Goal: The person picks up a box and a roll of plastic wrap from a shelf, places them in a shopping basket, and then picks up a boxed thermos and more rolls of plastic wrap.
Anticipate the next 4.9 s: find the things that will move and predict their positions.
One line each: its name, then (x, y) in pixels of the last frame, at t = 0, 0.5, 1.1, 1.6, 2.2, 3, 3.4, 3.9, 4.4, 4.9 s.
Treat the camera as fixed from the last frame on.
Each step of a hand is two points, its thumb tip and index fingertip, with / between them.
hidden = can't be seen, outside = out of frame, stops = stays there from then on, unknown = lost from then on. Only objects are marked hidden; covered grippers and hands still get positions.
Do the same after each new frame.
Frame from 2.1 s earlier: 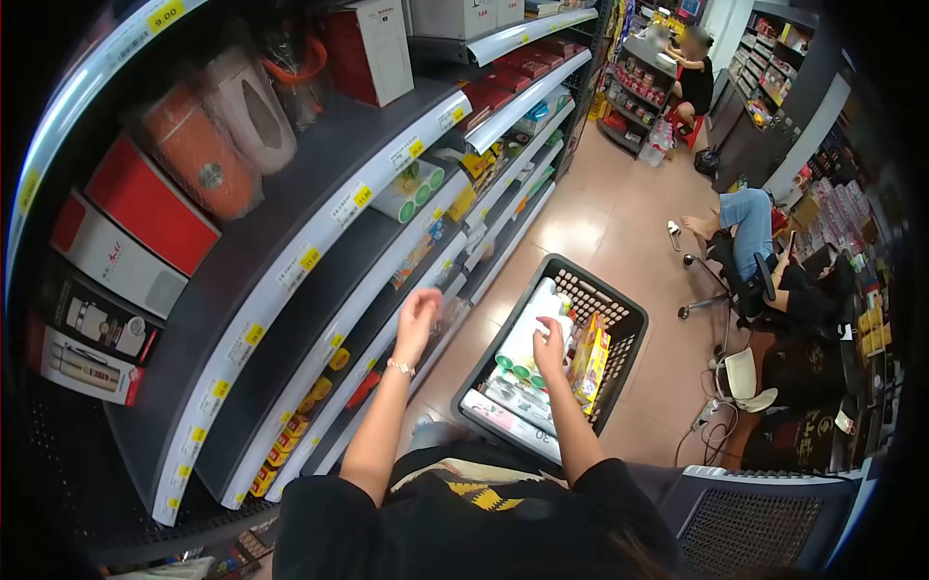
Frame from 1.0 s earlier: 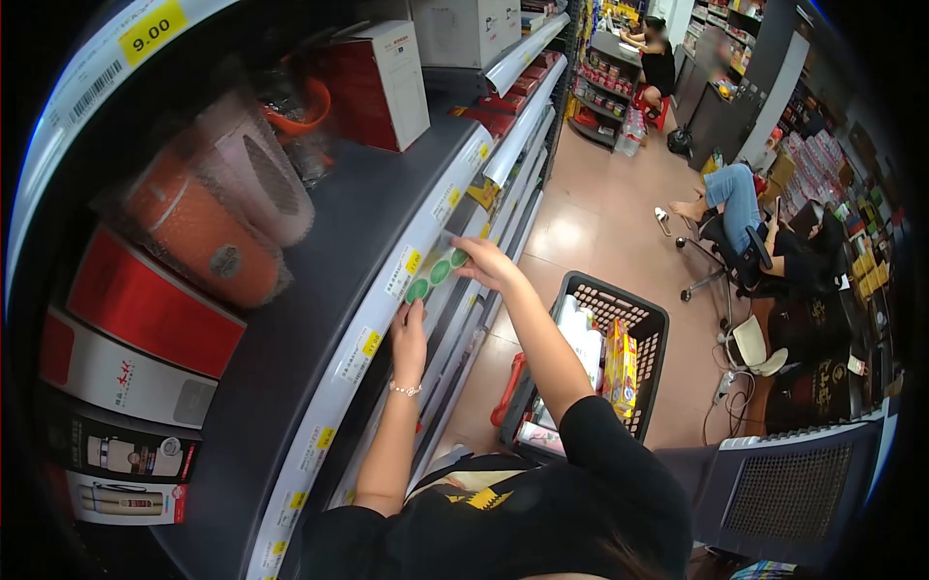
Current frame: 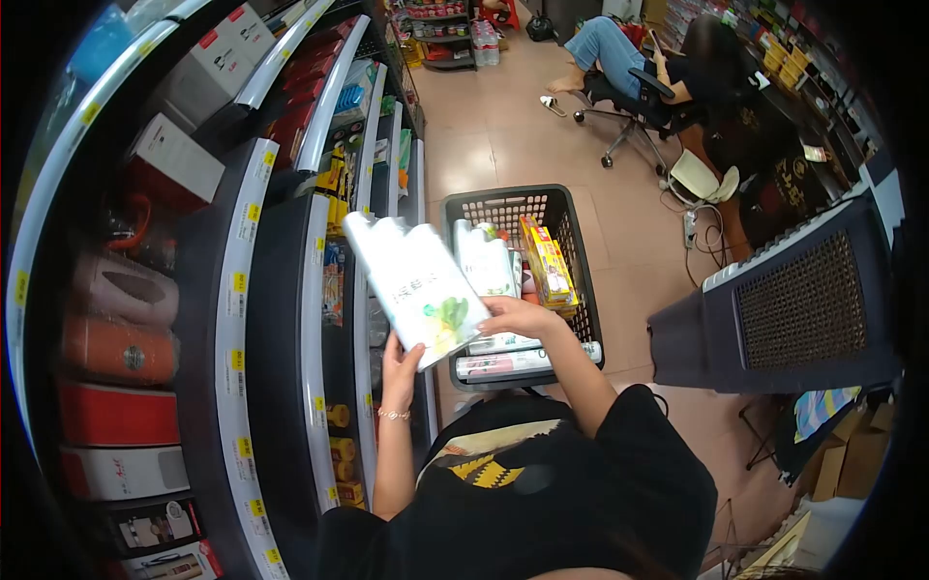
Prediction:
white and green multi-roll pack of food bags: (417, 287) (490, 287) (479, 268) (482, 265) (483, 263) (476, 267) stops
yellow twin box of plastic wrap: (546, 262) (546, 262) (546, 262) (542, 254) (545, 259) (460, 338) (375, 460) (340, 549) (328, 562) (324, 575)
left hand: (421, 344)/(409, 324) (469, 318)/(458, 308) (475, 320)/(452, 305) (497, 326)/(486, 296) (520, 307)/(514, 289) (499, 372)/(486, 354) (409, 498)/(387, 486) outside outside outside
right hand: (478, 329)/(463, 311) (512, 316)/(512, 315) (500, 299)/(507, 287) (544, 291)/(563, 275) (562, 270)/(569, 276) (546, 332)/(512, 317) (438, 461)/(412, 458) (368, 576)/(351, 559) outside/(313, 568) outside/(307, 578)

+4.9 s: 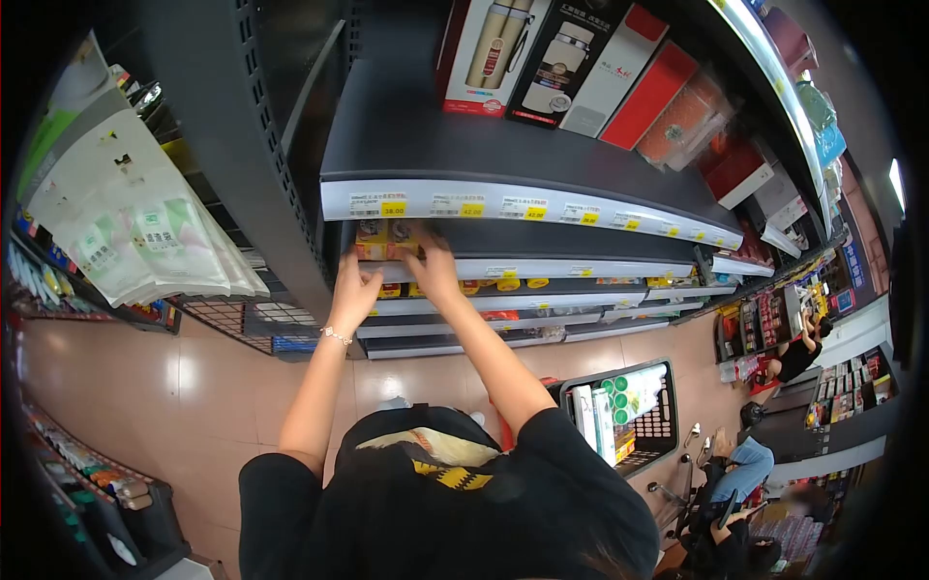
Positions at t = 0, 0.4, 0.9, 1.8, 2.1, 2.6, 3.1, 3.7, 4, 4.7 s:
long white plastic wrap roll marked 30: (584, 416) (584, 416) (584, 416) (584, 416) (584, 416) (584, 416) (577, 448) (572, 447) (575, 446) (535, 457)
left hand: (378, 271)/(355, 242) (377, 277)/(354, 244) (380, 280)/(354, 246) (507, 400)/(507, 396) (549, 421)/(548, 416) (607, 450)/(624, 441) (607, 446)/(621, 438) (605, 443)/(620, 434) (604, 437)/(617, 424) (557, 412)/(537, 400)
right hand: (404, 251)/(413, 223) (405, 255)/(412, 225) (403, 255)/(409, 226) (537, 405)/(532, 397) (627, 449)/(624, 442) (598, 452)/(605, 454) (607, 451)/(617, 465) (606, 453)/(616, 458) stops

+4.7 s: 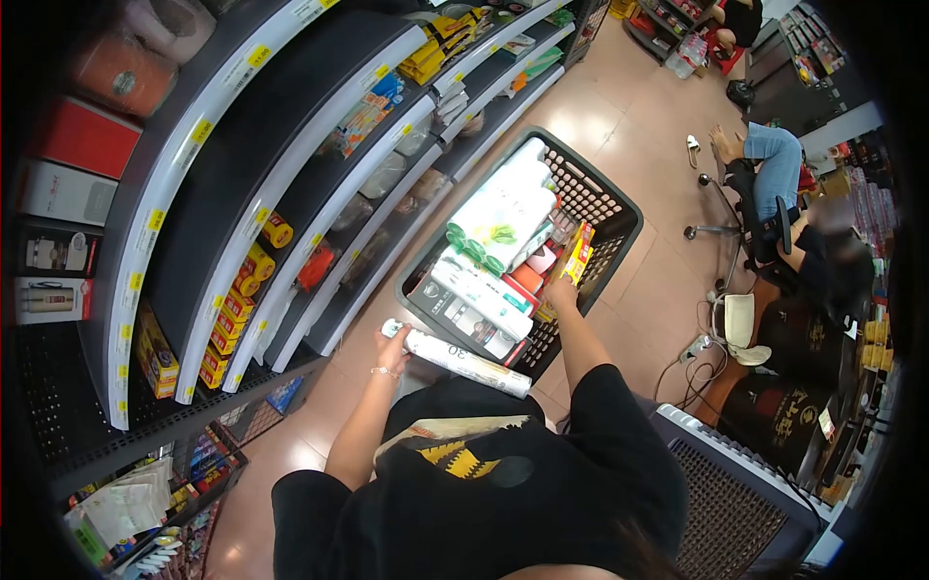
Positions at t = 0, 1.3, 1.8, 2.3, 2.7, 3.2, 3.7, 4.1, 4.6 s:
long white plastic wrap roll marked 30: (459, 360) (374, 314) (361, 311) (290, 296) (256, 274) (215, 303) (226, 292) (229, 282) (217, 273)
left hand: (409, 324)/(391, 322) (273, 367)/(256, 321) (333, 425)/(337, 380) (280, 415)/(291, 367) (270, 376)/(276, 332) (222, 389)/(248, 358) (241, 360)/(257, 328) (256, 360)/(249, 307) (244, 335)/(225, 289)
right hand: (549, 287)/(568, 281) (499, 298)/(479, 260) (403, 217)/(399, 196) (280, 321)/(282, 306) (276, 384)/(269, 330) (247, 394)/(220, 354) (253, 366)/(233, 324) (264, 342)/(243, 298) (248, 336)/(224, 298)

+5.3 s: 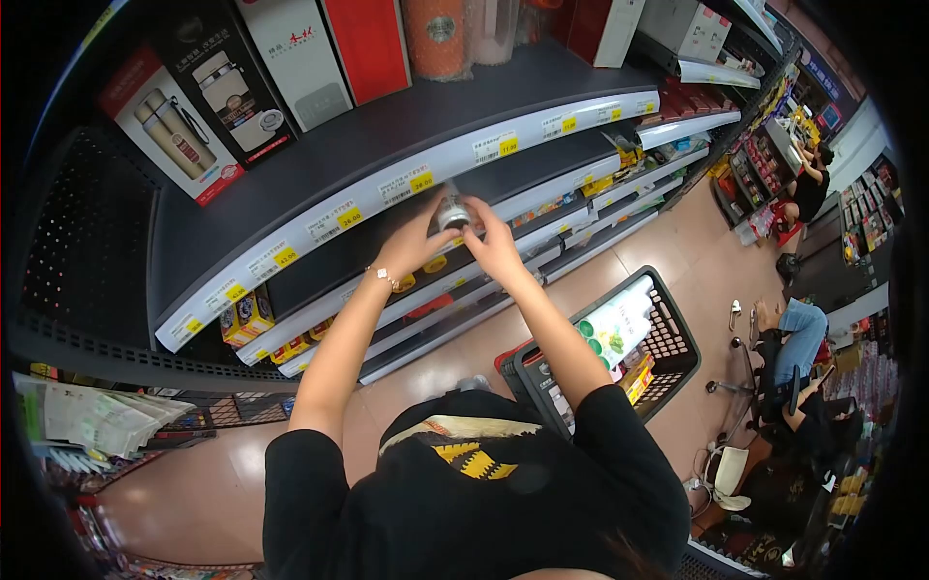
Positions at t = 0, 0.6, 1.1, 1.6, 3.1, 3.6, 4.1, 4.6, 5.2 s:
long white plastic wrap roll marked 30: (453, 209) (462, 198) (463, 199) (459, 198) (458, 190) stops
white plastic wrap roll with thin green stripe: hidden hidden hidden hidden (583, 384) (580, 383) (600, 362) (545, 376) (491, 371)
left hand: (456, 237)/(440, 188) (461, 214)/(456, 176) (460, 215)/(456, 178) (454, 226)/(443, 174) (517, 385)/(518, 382) (565, 374)/(560, 347) (551, 358)/(549, 323) (485, 399)/(513, 361) (446, 377)/(437, 328)
right hand: (466, 228)/(465, 198) (474, 207)/(470, 181) (473, 209)/(473, 185) (507, 226)/(509, 203) (597, 436)/(621, 429) (600, 423)/(618, 410) (654, 410)/(677, 388) (622, 380)/(629, 358) (550, 438)/(564, 394)

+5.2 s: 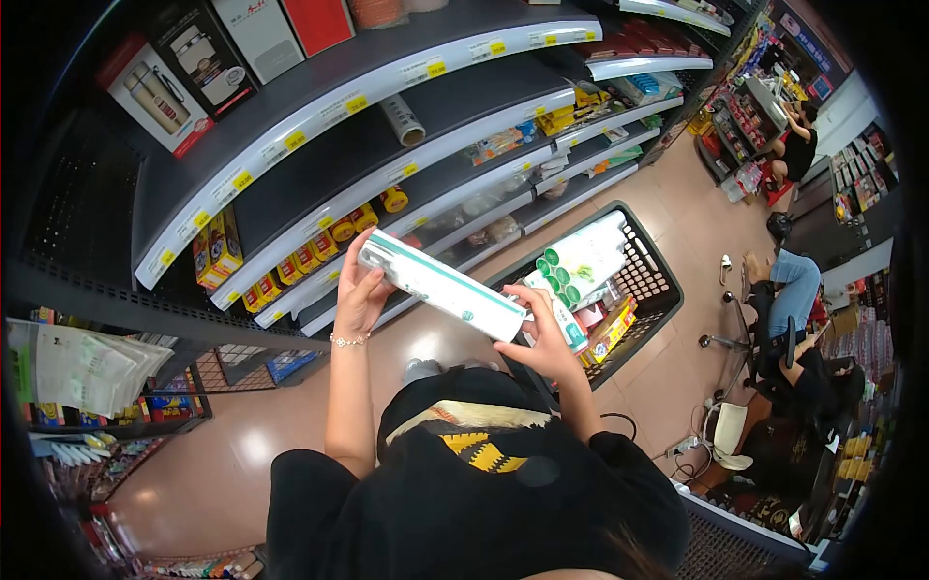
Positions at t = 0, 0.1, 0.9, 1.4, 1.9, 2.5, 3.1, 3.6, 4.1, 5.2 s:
white plastic wrap roll with thin green stripe: (441, 286) (437, 286) (447, 283) (395, 267) (341, 248) (351, 184) (387, 157) (394, 154) (400, 152) (392, 126)
left hand: (378, 269)/(374, 231) (379, 263)/(374, 224) (419, 271)/(417, 235) (369, 246)/(383, 232) (327, 260)/(341, 224) (339, 184)/(337, 168) (354, 144)/(347, 137) (373, 145)/(362, 134) (389, 139)/(380, 129) (395, 211)/(398, 193)
right hand: (499, 345)/(508, 293) (494, 356)/(502, 295) (468, 368)/(475, 298) (423, 343)/(426, 279) (347, 320)/(350, 259) (362, 221)/(358, 174) (389, 148)/(393, 124) (411, 137)/(410, 118) (410, 140)/(411, 114) (504, 263)/(500, 255)

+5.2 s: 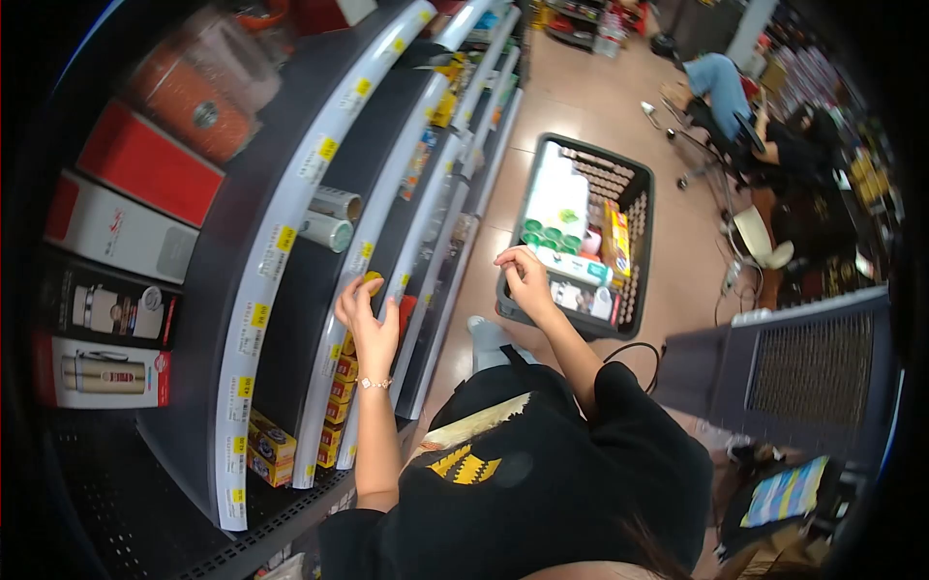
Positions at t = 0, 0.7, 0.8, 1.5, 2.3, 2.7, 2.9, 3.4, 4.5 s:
white plastic wrap roll with teal ends: (570, 267) (570, 267) (570, 267) (573, 265) (582, 242) (529, 290) (465, 304) (393, 347) (435, 350)
left hand: (390, 302)/(380, 285) (494, 336)/(492, 326) (510, 332)/(508, 323) (545, 269)/(530, 251) (524, 261)/(515, 259) (543, 364)/(523, 308) (520, 362)/(488, 313) (477, 360)/(412, 339) (456, 371)/(414, 335)
right hand: (509, 268)/(501, 264) (574, 333)/(569, 327) (582, 333)/(578, 326) (602, 282)/(600, 269) (630, 250)/(636, 224) (562, 259)/(542, 207) (525, 294)/(496, 226) (489, 348)/(458, 327) (527, 317)/(493, 304)

